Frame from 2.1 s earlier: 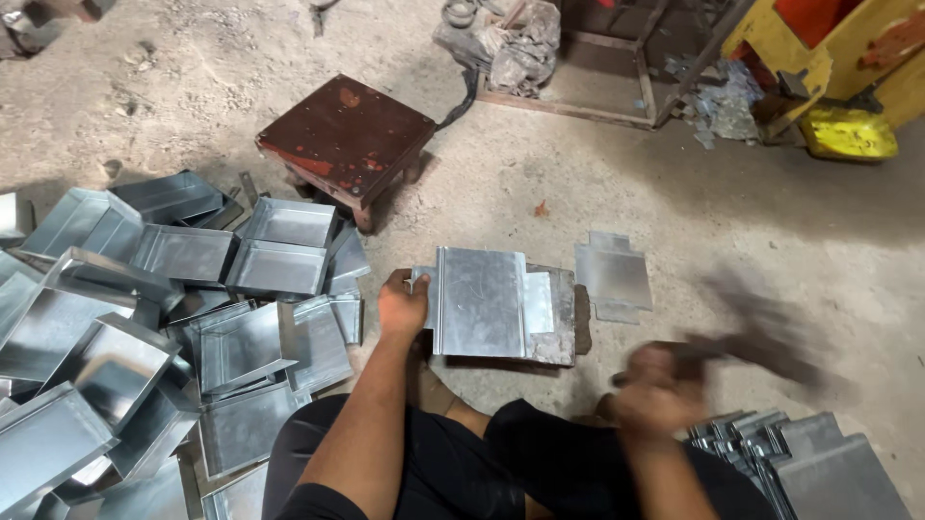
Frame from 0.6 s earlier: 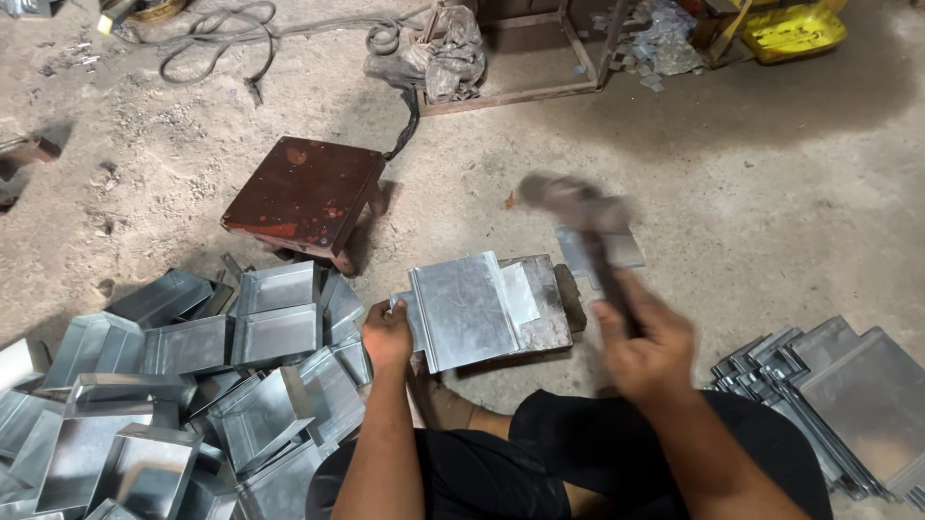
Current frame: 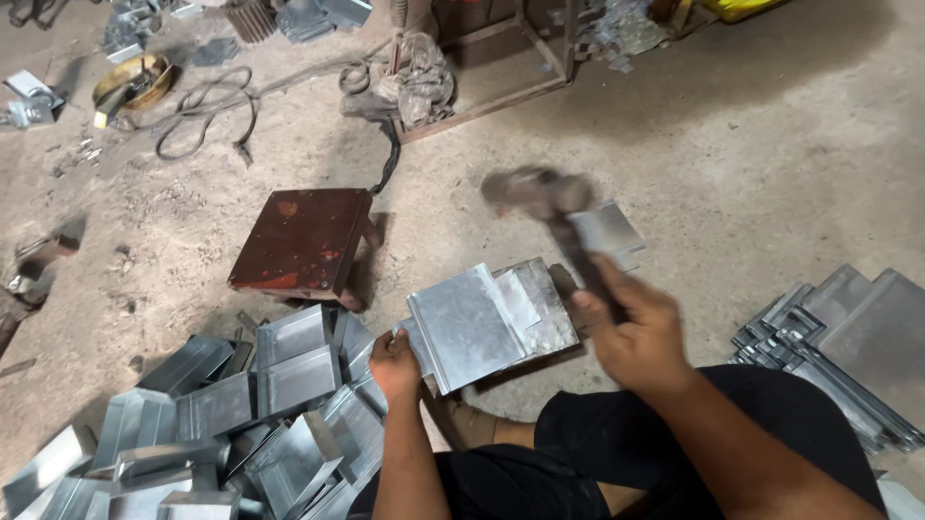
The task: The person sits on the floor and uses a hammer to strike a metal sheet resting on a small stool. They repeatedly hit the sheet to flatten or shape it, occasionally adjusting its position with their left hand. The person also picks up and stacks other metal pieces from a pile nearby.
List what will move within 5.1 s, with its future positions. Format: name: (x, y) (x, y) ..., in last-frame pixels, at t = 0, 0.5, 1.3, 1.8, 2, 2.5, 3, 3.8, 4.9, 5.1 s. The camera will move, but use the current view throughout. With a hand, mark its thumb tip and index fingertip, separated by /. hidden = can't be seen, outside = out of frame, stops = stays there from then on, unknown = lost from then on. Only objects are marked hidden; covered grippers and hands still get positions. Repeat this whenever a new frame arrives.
ball-peen hammer: (564, 231) (540, 253) (606, 303) (614, 272) (530, 334) (602, 325) (632, 282) (537, 340) (537, 347) (543, 292)
right hand: (586, 306)/(595, 267) (572, 308)/(575, 271) (585, 337)/(589, 315) (596, 324)/(609, 284) (554, 359)/(559, 327) (573, 346)/(584, 329) (601, 327)/(609, 304) (559, 372)/(559, 345) (560, 372)/(563, 342) (572, 346)/(573, 312)

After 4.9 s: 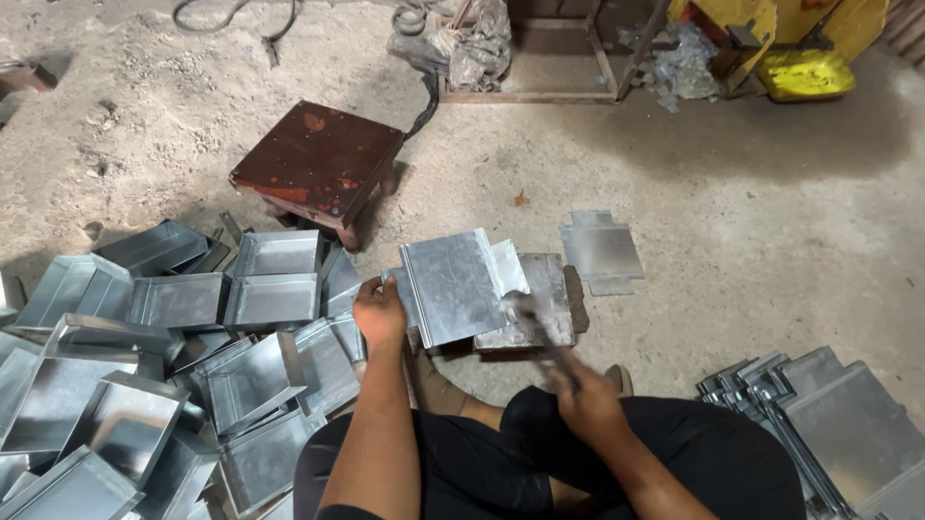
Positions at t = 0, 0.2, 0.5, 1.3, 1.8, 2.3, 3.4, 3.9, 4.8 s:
ball-peen hammer: (538, 332) (567, 281) (575, 325) (554, 299) (547, 328) (571, 314) (579, 265) (546, 298) (595, 308)
left hand: (391, 280)/(381, 284) (389, 280)/(383, 286) (389, 280)/(383, 286) (387, 276)/(381, 281) (388, 277)/(376, 280) (408, 287)/(386, 261) (407, 282)/(393, 255) (405, 286)/(389, 261) (419, 289)/(396, 285)
right hand: (554, 362)/(564, 335) (581, 339)/(590, 308) (571, 358)/(585, 334) (570, 356)/(577, 327) (562, 378)/(565, 358) (579, 358)/(586, 330) (581, 307)/(589, 285) (563, 331)/(571, 313) (593, 338)/(594, 332)

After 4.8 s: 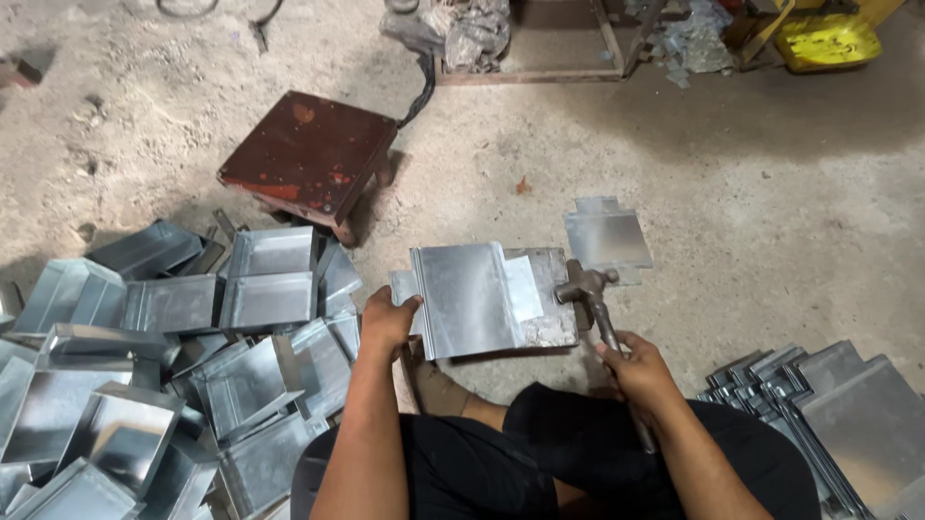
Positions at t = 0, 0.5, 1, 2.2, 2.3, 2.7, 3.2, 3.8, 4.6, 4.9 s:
ball-peen hammer: (600, 318) (604, 316) (606, 306) (718, 220) (819, 267) (613, 243) (581, 274) (578, 275) (774, 279) (568, 279)
flat notched metal sheet: (465, 299) (498, 292) (497, 294) (481, 334) (483, 331) (483, 331) (487, 326) (481, 325) stops
left hand: (418, 297)/(395, 292) (420, 317)/(429, 282) (450, 303)/(423, 308) (448, 323)/(418, 353) (449, 321)/(419, 350) (450, 320)/(419, 342) (450, 318)/(408, 321) (444, 318)/(405, 328) stops
right hand: (598, 349)/(599, 343) (596, 336)/(596, 339) (598, 338)/(604, 325) (677, 295)/(694, 266) (712, 309)/(750, 278) (616, 308)/(630, 277) (590, 320)/(601, 289) (592, 325)/(601, 295) (669, 320)/(693, 288) (581, 327)/(587, 301)

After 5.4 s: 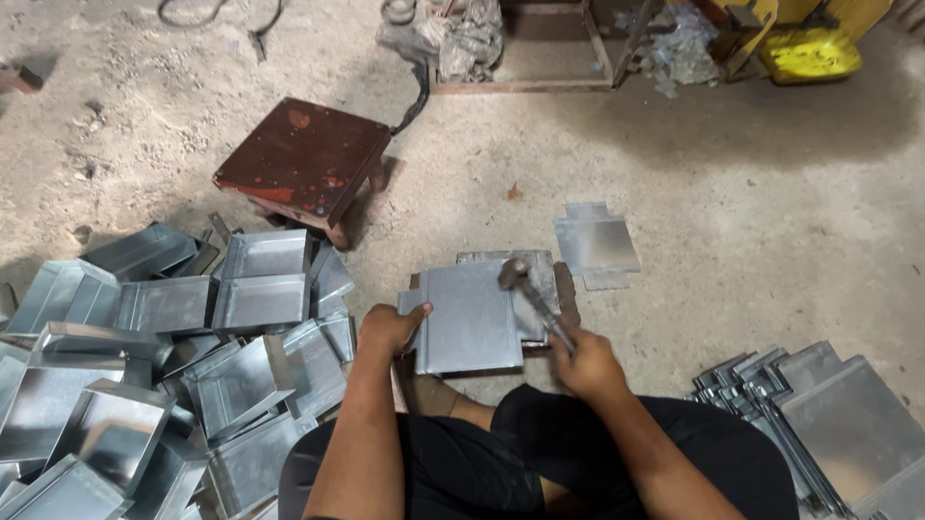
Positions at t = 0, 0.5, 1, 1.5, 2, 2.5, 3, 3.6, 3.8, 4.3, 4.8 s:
ball-peen hammer: (533, 299) (560, 297) (669, 287) (716, 279) (708, 234) (607, 240) (559, 260) (642, 233) (836, 292) (604, 248) (596, 247)
flat notched metal sheet: (468, 316) (469, 315) (466, 316) (469, 313) (467, 308) (465, 305) (465, 304) (465, 304) (467, 306) (465, 305) (461, 298)
left hand: (429, 306)/(400, 336) (430, 309)/(397, 328) (429, 305)/(395, 321) (428, 299)/(395, 311) (425, 300)/(395, 312) (423, 297)/(393, 310) (433, 301)/(394, 307) (432, 302)/(388, 298) stops
right hand: (550, 333)/(559, 323) (570, 329)/(584, 302) (619, 322)/(641, 293) (643, 325)/(662, 294) (646, 311)/(661, 282) (608, 311)/(621, 282) (575, 318)/(591, 287) (613, 304)/(626, 277) (694, 313)/(722, 284) (601, 311)/(616, 274) (600, 309)/(615, 279)

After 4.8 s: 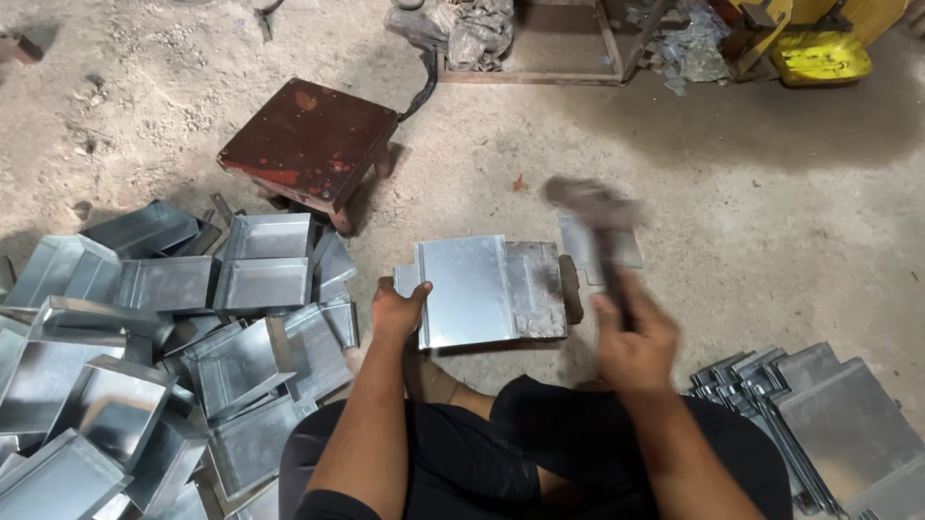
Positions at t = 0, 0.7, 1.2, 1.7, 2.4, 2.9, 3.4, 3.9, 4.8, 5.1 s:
ball-peen hammer: (603, 243) (743, 282) (671, 241) (602, 256) (657, 272) (635, 257) (589, 262) (558, 259) (531, 318) (592, 269)
flat notched metal sheet: (464, 292) (468, 294) (466, 291) (466, 290) (463, 287) (458, 282) stops
left hand: (431, 290)/(389, 286) (432, 288)/(394, 283) (428, 287)/(393, 283) (429, 286)/(395, 282) (428, 285)/(388, 281) (423, 281)/(386, 275) (423, 280)/(384, 275) (419, 279)/(386, 271) (413, 279)/(383, 273) (410, 281)/(378, 275)
right hand: (605, 304)/(621, 275) (657, 321)/(670, 296) (642, 313)/(649, 287) (609, 318)/(625, 284) (619, 325)/(628, 297) (617, 321)/(628, 289) (595, 324)/(611, 292) (575, 322)/(587, 287) (542, 351)/(547, 319) (590, 334)/(603, 303)

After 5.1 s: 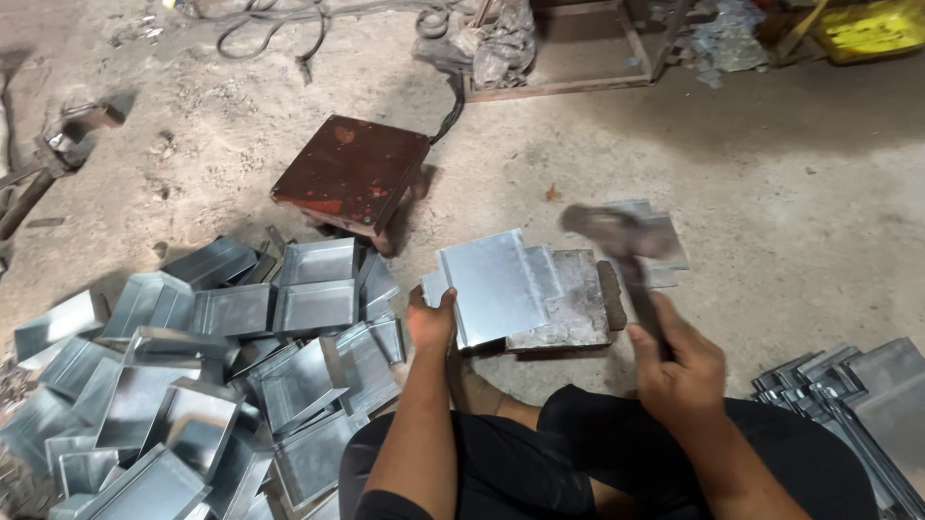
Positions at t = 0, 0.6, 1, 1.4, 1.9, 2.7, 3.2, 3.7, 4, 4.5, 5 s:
ball-peen hammer: (632, 267) (663, 267) (588, 284) (577, 326) (584, 324) (646, 329) (678, 274) (618, 303) (596, 335) (606, 328) (643, 329)
flat notched metal sheet: (491, 287) (491, 285) (487, 279) (490, 283) (485, 284) (534, 299) (524, 297) (519, 298) (516, 293) (507, 290) (505, 272)
left hand: (452, 291)/(420, 287) (453, 290)/(421, 288) (451, 287)/(416, 286) (452, 285)/(417, 287) (448, 289)/(417, 290) (463, 320)/(475, 296) (478, 311)/(456, 315) (468, 304)/(449, 301) (465, 301)/(447, 299) (459, 302)/(436, 292) (466, 314)/(447, 308)
right hand: (635, 333)/(646, 301) (654, 337)/(664, 306) (611, 345)/(619, 314) (597, 361)/(607, 330) (606, 373)/(607, 350) (635, 347)/(640, 354) (686, 343)/(700, 309) (635, 358)/(642, 324) (621, 378)/(620, 345) (619, 372)/(616, 358) (633, 347)/(636, 352)

